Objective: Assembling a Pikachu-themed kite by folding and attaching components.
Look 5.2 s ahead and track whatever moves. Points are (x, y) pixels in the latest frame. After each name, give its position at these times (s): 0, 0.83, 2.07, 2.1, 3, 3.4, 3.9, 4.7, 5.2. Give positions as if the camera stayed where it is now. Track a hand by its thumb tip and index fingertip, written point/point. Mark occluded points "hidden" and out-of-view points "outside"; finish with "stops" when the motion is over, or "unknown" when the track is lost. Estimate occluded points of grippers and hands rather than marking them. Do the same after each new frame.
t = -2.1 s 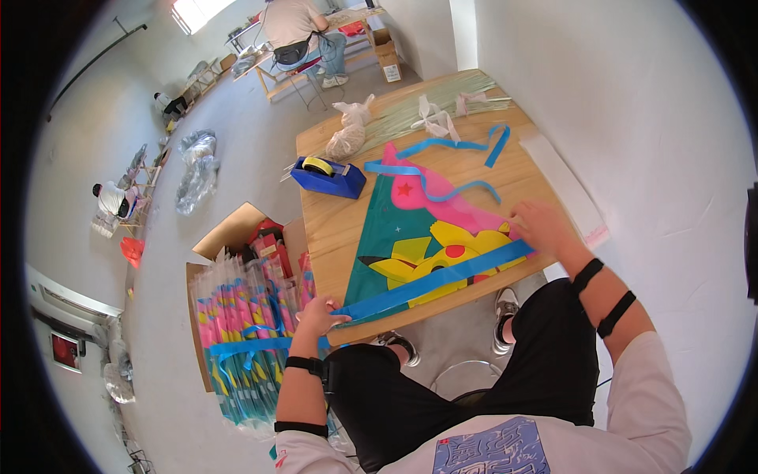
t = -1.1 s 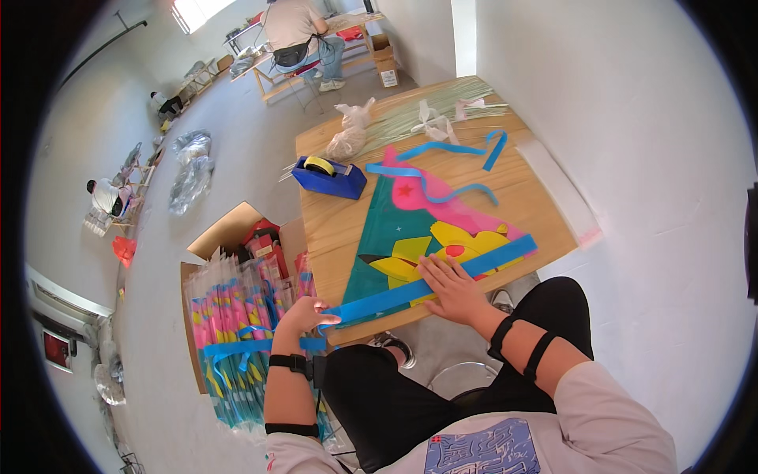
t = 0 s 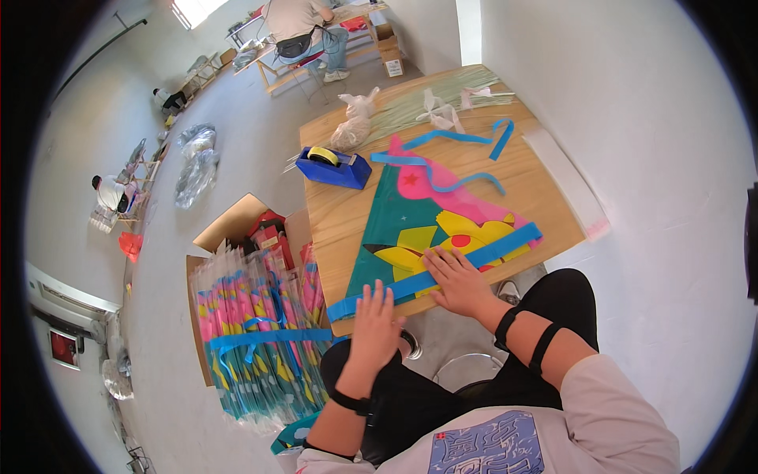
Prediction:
long blue kite tail ribbon: (431, 277) (432, 271) (446, 269) (447, 268) (445, 269) stops
left hand: (396, 316)/(383, 290) (412, 312)/(397, 286) (425, 307)/(406, 279) stops
right hand: (434, 292)/(428, 258) (436, 304)/(419, 278) (502, 257)/(513, 225) (503, 258)/(513, 225) (516, 252)/(511, 240) (525, 235)/(523, 226) (541, 235)/(540, 221) (497, 272)/(500, 249) (491, 266)/(499, 252)

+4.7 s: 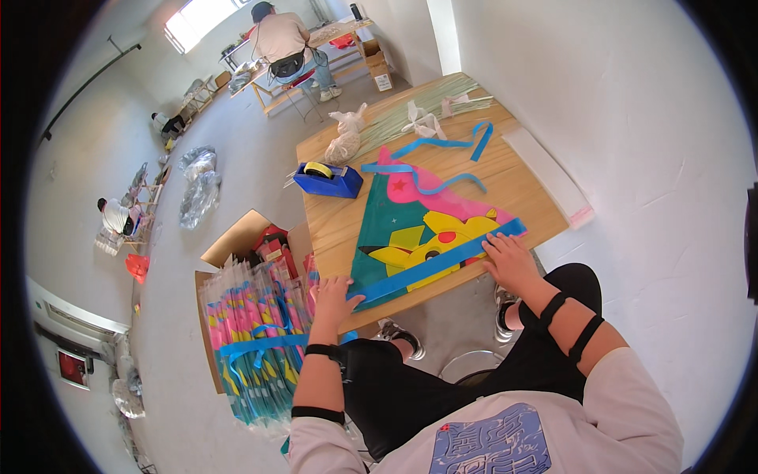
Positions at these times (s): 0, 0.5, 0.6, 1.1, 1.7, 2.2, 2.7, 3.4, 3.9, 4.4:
left hand: (362, 298)/(352, 287) (356, 307)/(340, 300) (356, 306)/(338, 301) (350, 300)/(338, 294) (346, 304)/(324, 309) (349, 307)/(328, 310) (388, 298)/(377, 275) stops
right hand: (485, 265)/(486, 243) (479, 260)/(486, 246) (476, 260)/(484, 247) (471, 257)/(480, 246) (472, 255)/(480, 245) (470, 256)/(478, 234) (471, 256)/(478, 231) (474, 258)/(478, 237) (484, 259)/(480, 245) (522, 253)/(517, 236)

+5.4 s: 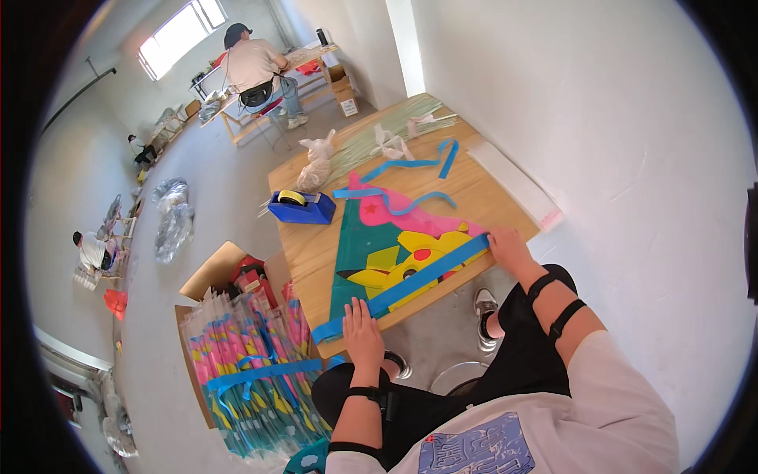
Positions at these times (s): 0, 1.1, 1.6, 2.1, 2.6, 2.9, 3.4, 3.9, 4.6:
long blue kite tail ribbon: (413, 283) (394, 294) (401, 292) (398, 296) (399, 295) (401, 294) (402, 292) (411, 288) (411, 285)
left hand: (374, 319)/(362, 300) (384, 314)/(372, 296) (382, 315)/(367, 296) (382, 316)/(367, 295) (376, 317)/(361, 299) (376, 319)/(363, 304) (391, 321)/(370, 300) stops
right hand: (490, 238)/(489, 233) (359, 290)/(358, 286) (390, 293)/(392, 288) (390, 296)/(389, 292) (388, 298)/(389, 294) (386, 298)/(387, 294) (385, 299)/(386, 294) (406, 261)/(403, 253) (484, 256)/(489, 236)

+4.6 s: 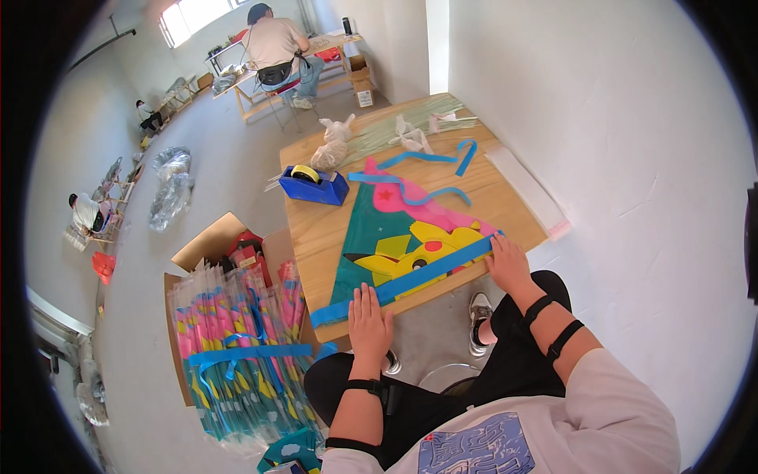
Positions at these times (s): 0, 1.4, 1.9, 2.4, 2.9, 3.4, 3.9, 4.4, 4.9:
long blue kite tail ribbon: (415, 278) (397, 286) (332, 287) (423, 266) (433, 268) (452, 260) stops
left hand: (390, 312)/(371, 288) (401, 303)/(383, 279) (405, 311)/(386, 286) (403, 314)/(379, 288) (398, 317)/(375, 292) stops
right hand: (488, 258)/(494, 238) (339, 323)/(329, 298) (333, 277)/(327, 269) (482, 216)/(485, 216) (512, 221)/(512, 224) (510, 226)/(515, 226) (508, 224)/(512, 225) (529, 222)/(531, 223) (528, 220)/(530, 216)

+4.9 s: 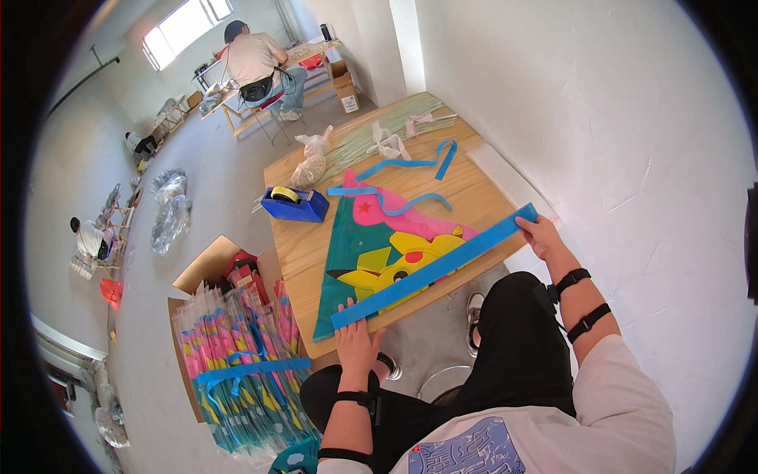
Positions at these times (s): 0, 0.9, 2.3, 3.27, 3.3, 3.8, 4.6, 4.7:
long blue kite tail ribbon: (436, 269) (433, 270) (427, 275) stops
right hand: (516, 219)/(519, 214) (508, 224)/(514, 209) (456, 262)/(463, 233) stops

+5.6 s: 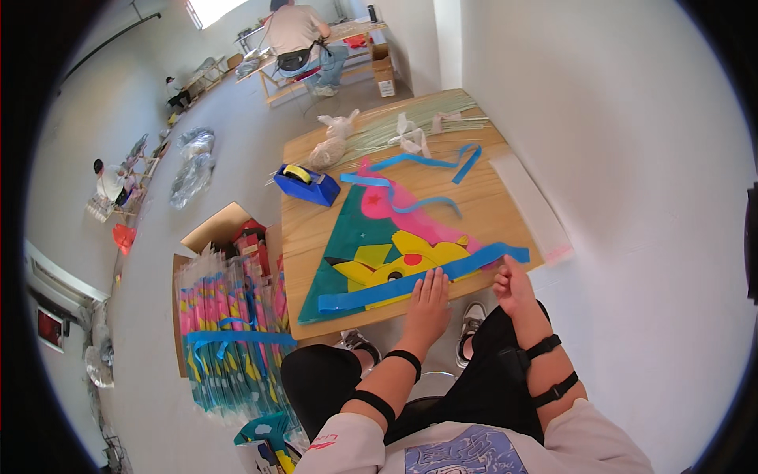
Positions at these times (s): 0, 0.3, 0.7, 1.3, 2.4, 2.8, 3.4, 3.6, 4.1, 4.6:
long blue kite tail ribbon: (418, 281) (408, 285) (404, 287) stops
left hand: (449, 311)/(444, 276) (449, 311)/(445, 276) (451, 305)/(447, 274) (450, 300)/(450, 276) (450, 302)/(449, 278) (448, 303)/(448, 281) (451, 313)/(445, 279) (451, 314)/(446, 280) (434, 311)/(433, 293) (369, 290)/(362, 289)
right hand: (504, 256)/(502, 261) (481, 245)/(485, 242) (486, 248)/(501, 233) (444, 252)/(448, 244) (448, 263)/(453, 258) (445, 270)/(452, 266) (444, 271)/(451, 267) stops

